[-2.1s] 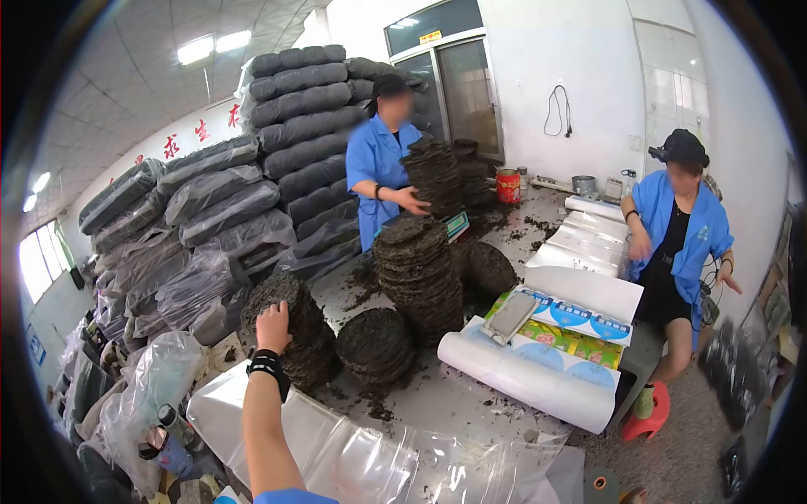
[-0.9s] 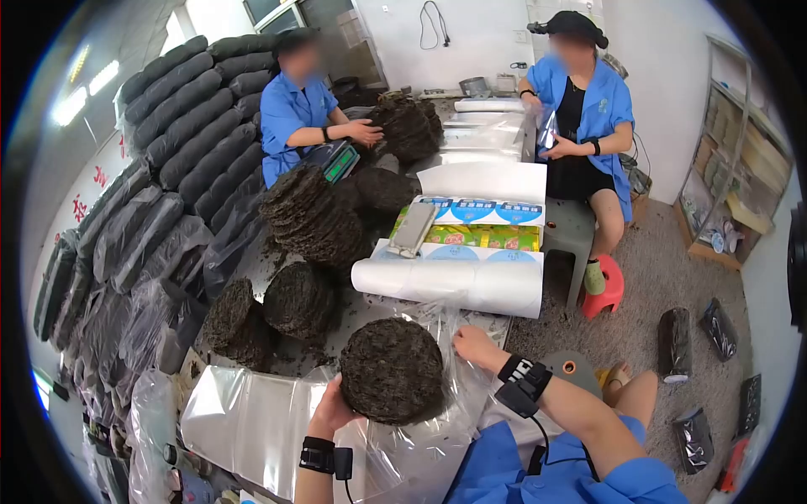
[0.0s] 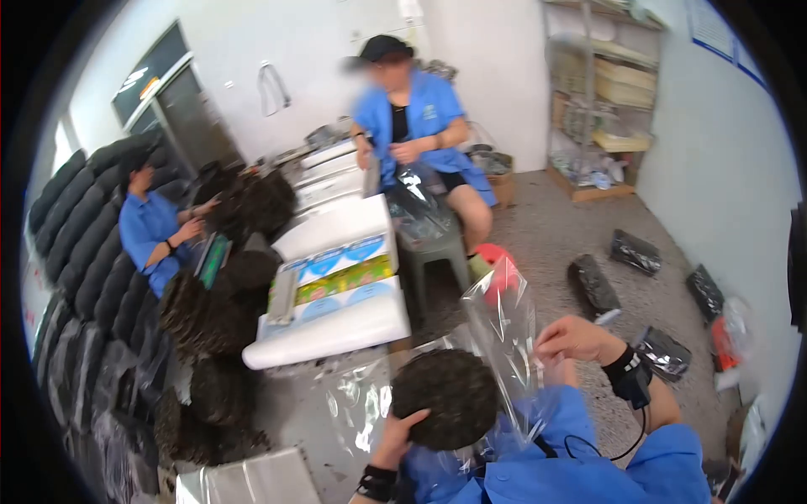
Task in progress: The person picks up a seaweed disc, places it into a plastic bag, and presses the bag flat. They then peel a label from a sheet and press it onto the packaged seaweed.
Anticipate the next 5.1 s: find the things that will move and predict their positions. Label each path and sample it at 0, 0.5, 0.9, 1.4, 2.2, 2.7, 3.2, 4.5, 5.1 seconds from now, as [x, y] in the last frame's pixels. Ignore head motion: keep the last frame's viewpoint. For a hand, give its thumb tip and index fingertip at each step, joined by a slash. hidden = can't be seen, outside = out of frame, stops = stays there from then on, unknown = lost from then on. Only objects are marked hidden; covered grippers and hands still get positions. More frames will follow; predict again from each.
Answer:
clear plastic bag: [498, 346] [546, 328] [590, 352] [558, 366] [509, 310] [488, 302] [478, 309] [487, 339] [461, 343]
stack of dark seaweed discs: [444, 398] [409, 309] [462, 331] [461, 338] [438, 350] [433, 371] [438, 379] [470, 357] [450, 345]
left hand: [427, 413]/[416, 394] [404, 357]/[421, 337] [428, 361]/[444, 347] [442, 370]/[457, 357] [423, 401]/[407, 376] [410, 412]/[374, 380] [375, 411]/[383, 385] [452, 384]/[415, 356] [451, 356]/[421, 354]
right hand: [542, 341]/[536, 346] [487, 368]/[502, 356] [615, 383]/[618, 382] [568, 362]/[578, 354] [534, 299]/[538, 305] [521, 309]/[523, 317] [503, 319]/[511, 321] [451, 403]/[451, 389] [493, 412]/[493, 409]

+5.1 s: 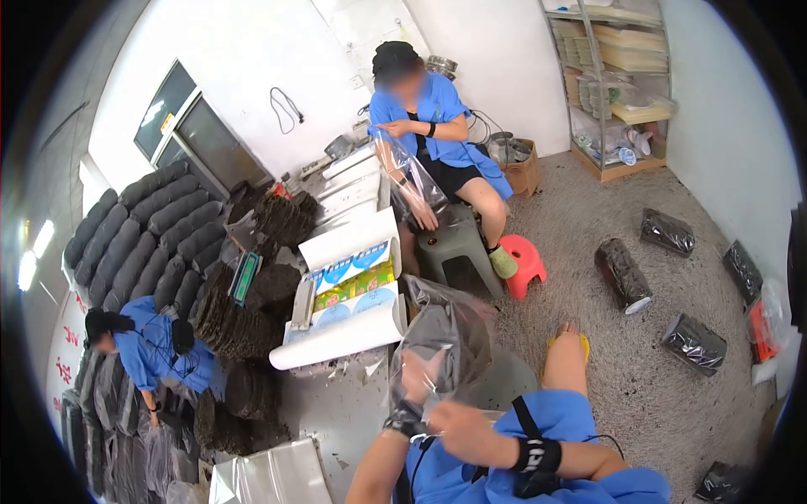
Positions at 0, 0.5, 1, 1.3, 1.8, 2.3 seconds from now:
clear plastic bag: [441, 346] [451, 346] [472, 363] [468, 376] [439, 387] [347, 435]
stack of dark seaweed discs: [444, 346] [452, 344] [455, 380] [459, 378] [471, 377] hidden
left hand: [443, 357]/[416, 355] [445, 351]/[426, 345] [429, 381]/[431, 364] [448, 396]/[427, 366] [466, 406]/[480, 368] [282, 433]/[296, 431]
right hand: [453, 418]/[452, 414] [400, 454]/[404, 449] [355, 477]/[359, 474] [373, 454]/[374, 452] [398, 426]/[399, 420] [344, 390]/[346, 384]

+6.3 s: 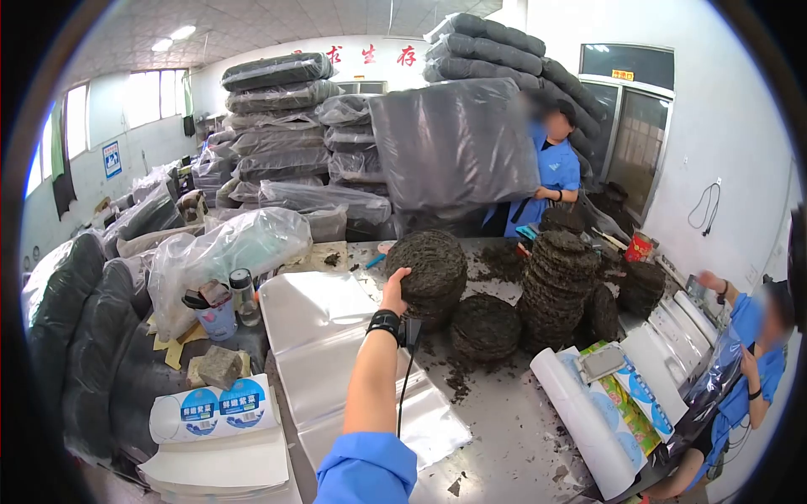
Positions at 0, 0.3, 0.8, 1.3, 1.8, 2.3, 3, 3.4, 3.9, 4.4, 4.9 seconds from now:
clear plastic bag: hidden hidden outside hidden hidden outside outside outside outside outside [605, 494]
stack of dark seaweed discs: hidden hidden [605, 372] outside hidden hidden hidden hidden outside [673, 471] [651, 442]
stack of dark seaweed discs: [484, 325] [484, 325] [484, 325] [484, 325] [484, 325] [484, 325] [484, 325] [484, 325] [484, 325] [489, 325] [439, 267]

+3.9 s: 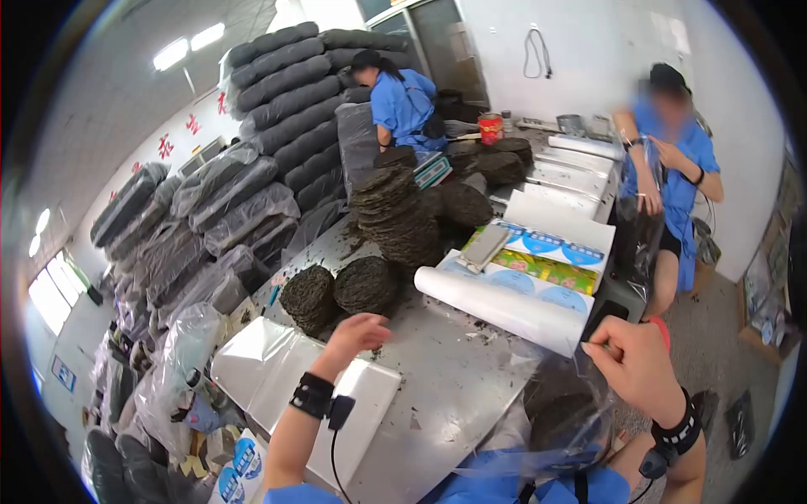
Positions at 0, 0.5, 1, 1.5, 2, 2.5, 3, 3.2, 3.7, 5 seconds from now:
clear plastic bag: [565, 403] [521, 380] [493, 368] [502, 368] [502, 379] [534, 403] [615, 450] [632, 458] [649, 473] [651, 464]
stack of dark seaweed discs: [561, 403] [512, 396] [495, 383] [490, 379] [492, 387] [522, 415] [614, 465] [633, 472] [655, 480] [642, 478]
stack of dark seaweed discs: [366, 285] [368, 283] [303, 269] [307, 287] [310, 286] [294, 288] [501, 307] [537, 370] [585, 349] [575, 329]
left hand: [371, 325]/[380, 329] [357, 287]/[339, 297] [280, 281]/[281, 281] [291, 286]/[296, 292] [298, 290]/[298, 292] [275, 305]/[283, 299] [430, 353]/[448, 295] [506, 423]/[532, 318] [606, 403]/[621, 322] [534, 399]/[534, 322]
right hand: [597, 352]/[605, 350] [581, 338]/[590, 338] [558, 324]/[566, 321] [576, 327]/[585, 326] [574, 342]/[584, 340] [607, 367]/[604, 360] [636, 391]/[633, 343] [646, 401]/[646, 350] [673, 418]/[677, 373] [681, 425]/[698, 352]

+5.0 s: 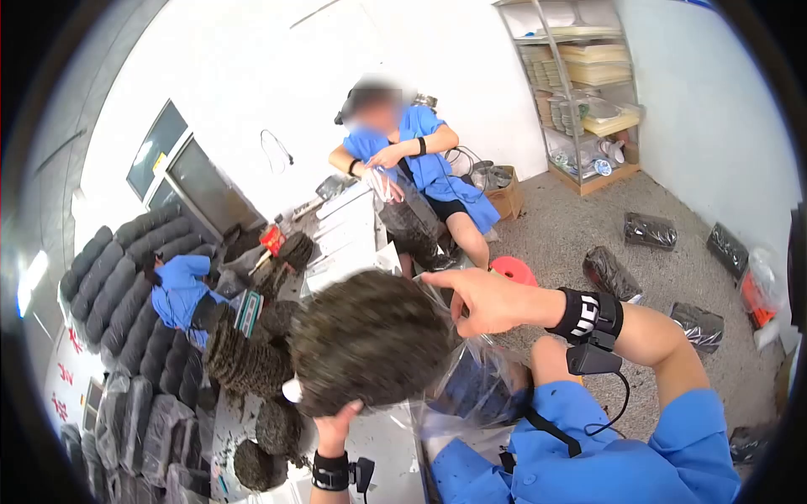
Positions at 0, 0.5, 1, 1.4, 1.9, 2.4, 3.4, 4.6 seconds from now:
clear plastic bag: [477, 372] [468, 417] [476, 381] [479, 390] [395, 388] [378, 394] [381, 397] [388, 409]
stack of dark seaweed discs: [371, 343] [414, 370] [457, 395] [485, 402] [395, 399] [380, 409] [383, 407] [385, 415]
stack of dark seaweed discs: [279, 426] [279, 426] [279, 426] [279, 426] [279, 426] [282, 425] [248, 458] [283, 431]
left hand: [358, 405]/[319, 365] [476, 402]/[480, 371] [433, 382]/[476, 347] [469, 400]/[471, 362] [231, 399]/[236, 397] [266, 432]/[273, 449] [238, 465]/[243, 464] [280, 442]/[239, 428]
right hand: [462, 332]/[426, 284] [426, 367]/[400, 337] [417, 293]/[416, 290] [440, 307]/[436, 304] [384, 330]/[395, 326] [388, 332]/[393, 327] [387, 340]/[392, 340] [396, 332]/[397, 324]

